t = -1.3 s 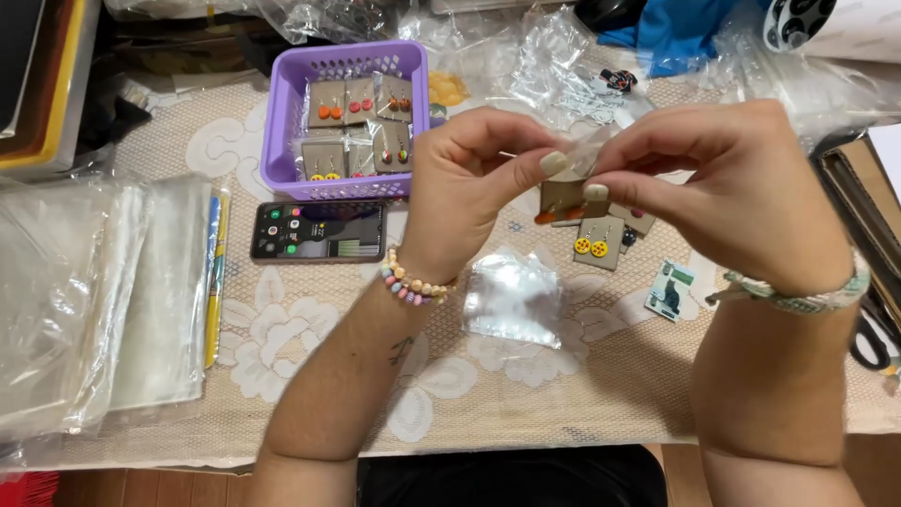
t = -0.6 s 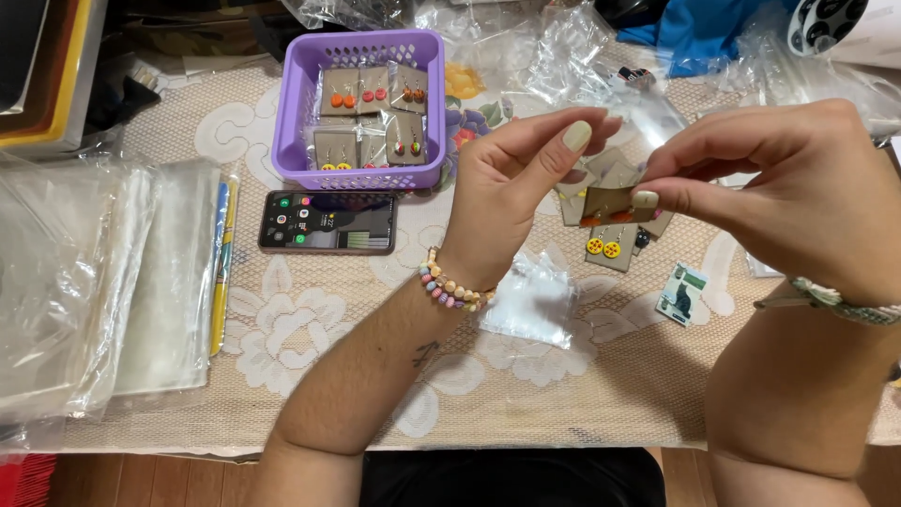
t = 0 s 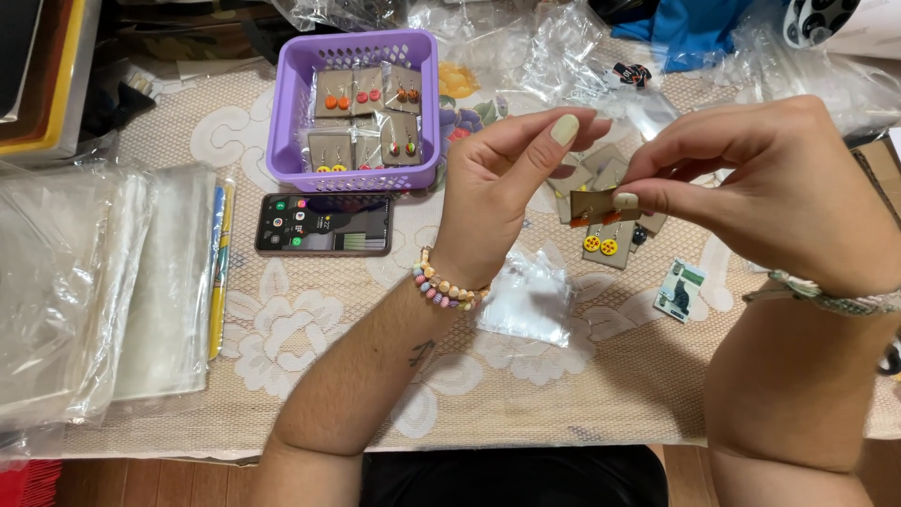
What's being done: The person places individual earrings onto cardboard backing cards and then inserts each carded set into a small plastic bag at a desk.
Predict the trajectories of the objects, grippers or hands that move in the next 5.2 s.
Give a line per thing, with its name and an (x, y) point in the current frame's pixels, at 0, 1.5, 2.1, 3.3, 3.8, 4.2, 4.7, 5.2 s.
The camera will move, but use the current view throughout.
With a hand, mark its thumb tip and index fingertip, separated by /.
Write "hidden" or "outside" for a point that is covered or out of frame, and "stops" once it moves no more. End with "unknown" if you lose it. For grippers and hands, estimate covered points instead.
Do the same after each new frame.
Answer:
cardboard card with orange pumpkin earrings: (601, 207) (637, 129) (625, 153) (591, 153) (565, 106) (519, 103) (518, 131) (518, 127)
small clear plastic bag: (600, 177) (634, 129) (625, 151) (591, 149) (565, 101) (525, 100) (524, 128) (524, 124)
left hand: (569, 130)/(590, 117) (603, 186)/(600, 173) (591, 201)/(606, 124) (577, 151)/(583, 136) (554, 111)/(531, 73) (506, 105)/(515, 55) (512, 123)/(529, 87) (505, 119)/(519, 92)
right hand: (619, 203)/(629, 193) (688, 102)/(718, 97) (656, 131)/(671, 105) (644, 119)/(640, 98) (593, 118)/(610, 107) (538, 143)/(524, 150) (531, 136)/(550, 116) (547, 116)/(563, 113)

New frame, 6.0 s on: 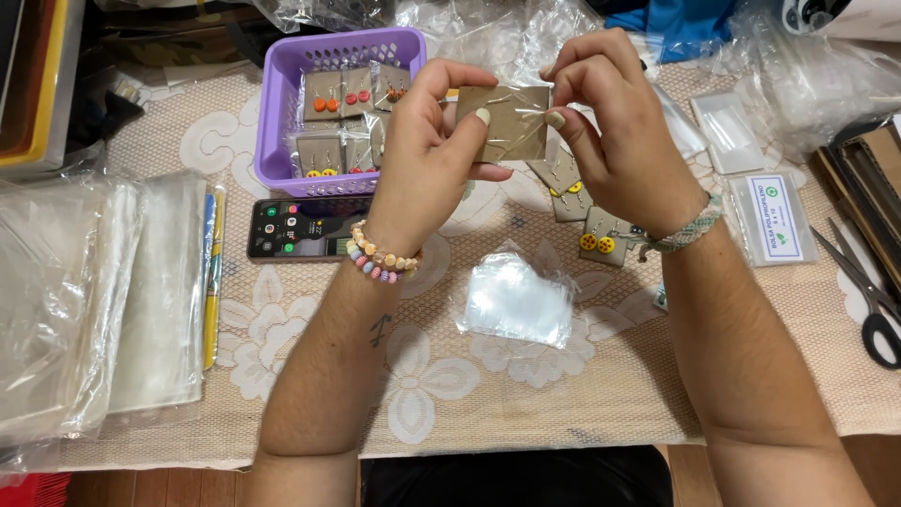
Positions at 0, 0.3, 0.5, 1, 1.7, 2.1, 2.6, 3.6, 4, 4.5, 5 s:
cardboard card with orange pumpkin earrings: (504, 124) (502, 124) (508, 128) (525, 132) (527, 166) (527, 156) (536, 166) (540, 174) (515, 118) (534, 129) (490, 101)
small clear plastic bag: (512, 121) (509, 121) (513, 124) (528, 129) (527, 163) (527, 153) (536, 163) (540, 171) (509, 112) (533, 125) (486, 91)
left hand: (478, 119)/(493, 88) (478, 122)/(489, 92) (487, 131)/(500, 94) (509, 132)/(490, 81) (516, 165)/(527, 85) (508, 143)/(514, 140) (516, 156)/(533, 119) (533, 168)/(532, 102) (493, 103)/(489, 72) (506, 102)/(511, 94) (442, 60)/(443, 62)
right hand: (552, 99)/(561, 106) (555, 95)/(560, 101) (544, 102)/(554, 106) (547, 107)/(557, 79) (525, 148)/(535, 149) (526, 144)/(542, 140) (524, 142)/(538, 142) (510, 145)/(522, 121) (526, 119)/(531, 115) (553, 120)/(549, 109) (522, 142)/(596, 71)

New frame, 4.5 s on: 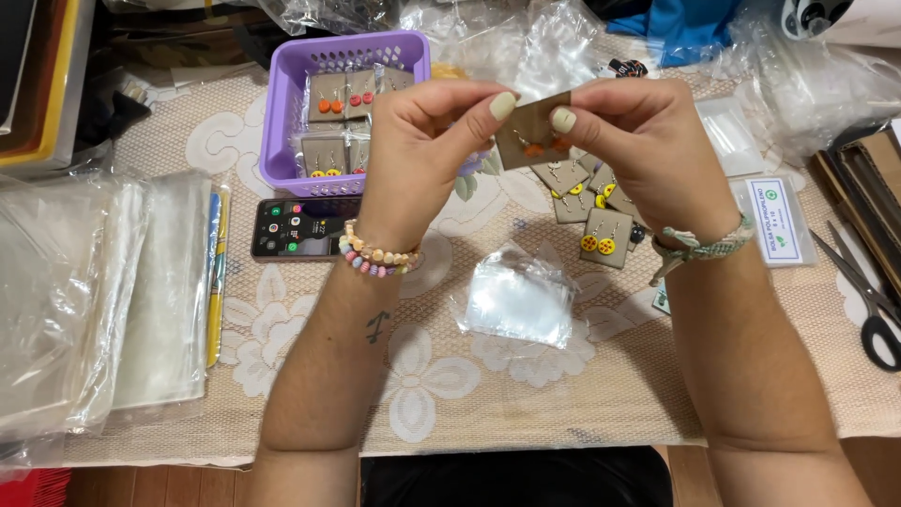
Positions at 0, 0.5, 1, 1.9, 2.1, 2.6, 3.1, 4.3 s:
cardboard card with orange pumpkin earrings: (535, 131) (492, 102) (487, 93) (523, 103) (582, 64) (530, 124) (536, 134) (536, 132)
small clear plastic bag: (534, 127) (487, 92) (484, 88) (523, 98) (582, 58) (531, 115) (537, 129) (536, 129)
left hand: (508, 104)/(512, 96) (445, 63)/(446, 64) (433, 62)/(434, 62) (513, 132)/(483, 55) (419, 284)/(437, 230) (438, 119)/(455, 73) (518, 137)/(541, 93) (516, 121)/(515, 119)
right hand: (554, 122)/(550, 111) (522, 143)/(596, 73) (487, 142)/(530, 101) (532, 119)/(540, 94) (584, 81)/(596, 59) (557, 129)/(552, 104) (576, 112)/(596, 93) (561, 116)/(569, 112)

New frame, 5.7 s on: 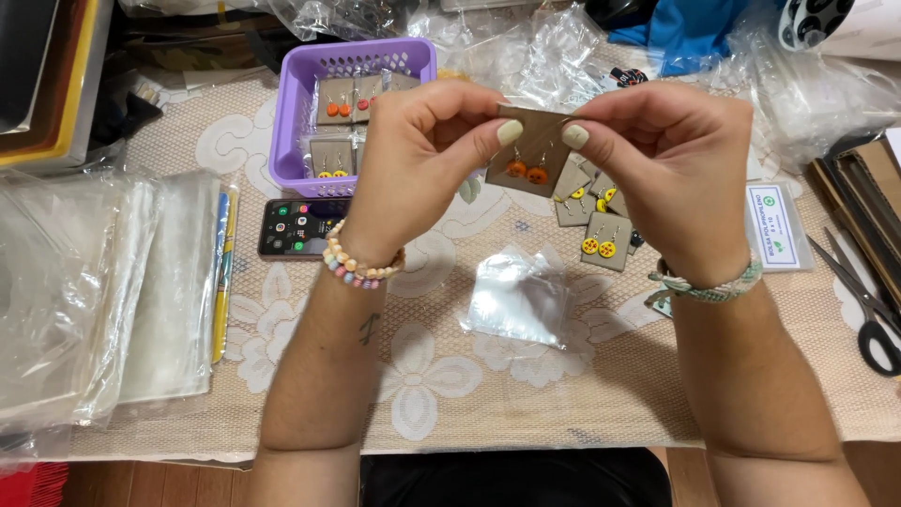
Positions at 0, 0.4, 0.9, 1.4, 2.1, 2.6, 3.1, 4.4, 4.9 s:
cardboard card with orange pumpkin earrings: (529, 149) (387, 92) (324, 137) (335, 155) (344, 154) stops
small clear plastic bag: (529, 146) (386, 88) (323, 133) (334, 152) (344, 152) stops
left hand: (515, 130)/(514, 116) (364, 76)/(358, 64) (311, 119)/(308, 123) (326, 149)/(318, 150) (386, 218)/(319, 162) (359, 221)/(323, 160) (526, 291)/(522, 229) (516, 300)/(515, 254) (513, 290)/(512, 253)
right hand: (559, 128)/(573, 114) (588, 114)/(589, 93) (594, 121)/(596, 105) (584, 128)/(589, 113) (578, 125)/(583, 115) (581, 123)/(586, 114) (585, 166)/(583, 162) (611, 223)/(626, 174) (610, 226)/(634, 173)

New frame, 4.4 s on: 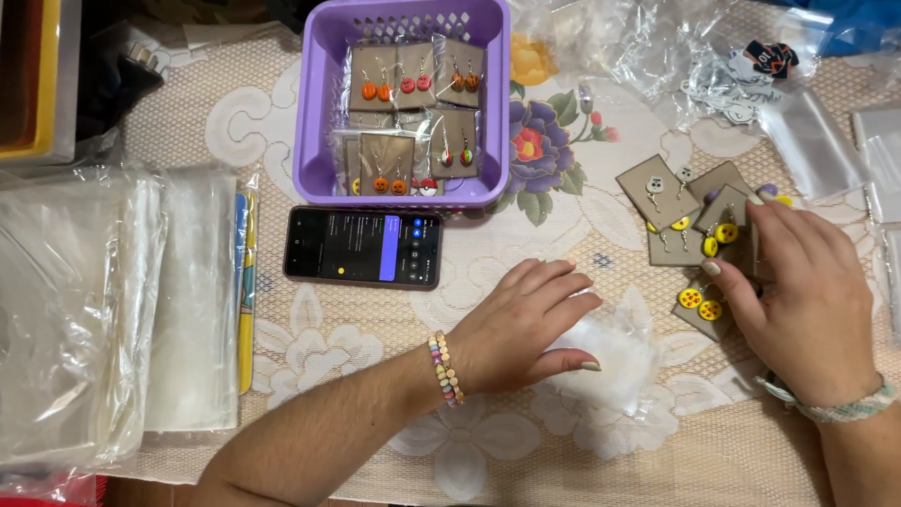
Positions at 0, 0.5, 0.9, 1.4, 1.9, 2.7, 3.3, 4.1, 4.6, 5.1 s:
black smartphone: (363, 248) (363, 248) (363, 248) (363, 248) (364, 250) (361, 287) (400, 268) (396, 286) stops
cardboard card with magenta bead earrings: (762, 242) (768, 248) (667, 341) (628, 325) (639, 312) (640, 302) (687, 327) (675, 311) (641, 412) (662, 357)
left hand: (593, 367)/(594, 303) (594, 363)/(593, 306) (591, 367)/(601, 293) (561, 346)/(558, 308) (342, 305)/(276, 192) (358, 329)/(268, 290) (415, 320)/(386, 253) (627, 317)/(629, 296) (553, 356)/(560, 323) (558, 301)/(573, 290)
right hand: (719, 268)/(752, 208) (717, 271)/(765, 210) (646, 413)/(650, 390) (614, 408)/(590, 387) (621, 393)/(618, 355) (619, 382)/(627, 343) (627, 380)/(698, 309) (689, 298)/(694, 284) (641, 385)/(636, 380) (668, 332)/(669, 287)

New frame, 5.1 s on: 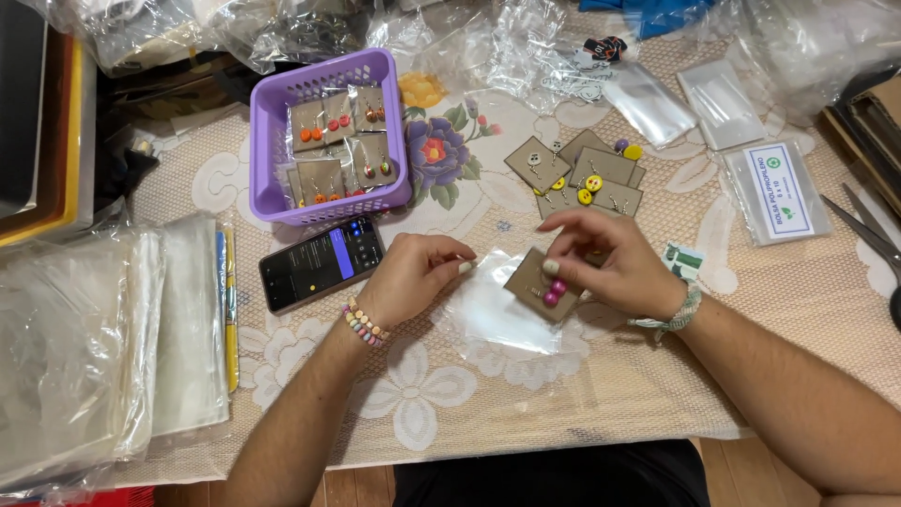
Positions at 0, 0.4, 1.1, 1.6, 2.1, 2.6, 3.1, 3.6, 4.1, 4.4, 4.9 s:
cardboard card with magenta bead earrings: (545, 284) (562, 233) (538, 233) (539, 232) (547, 266) (548, 264) (555, 231) (544, 242) (549, 254) stops
small clear plastic bag: (490, 286) (504, 282) (493, 241) (527, 238) (529, 252) (527, 250) (524, 246) (524, 257) (540, 246) stops
left hand: (466, 262)/(477, 252) (478, 283)/(479, 261) (461, 213)/(473, 204) (498, 229)/(508, 216) (551, 230)/(550, 211) (558, 226)/(539, 219) (517, 237)/(509, 230) (514, 236)/(532, 227) (532, 220)/(542, 198) (534, 216)/(540, 208) (544, 213)/(547, 202)
right hand: (550, 266)/(541, 229) (575, 213)/(579, 193) (566, 220)/(554, 211) (559, 225)/(553, 211) (551, 239)/(551, 240) (554, 237)/(551, 239) (571, 218)/(568, 216) (538, 260)/(544, 226) (555, 238)/(553, 235) stops

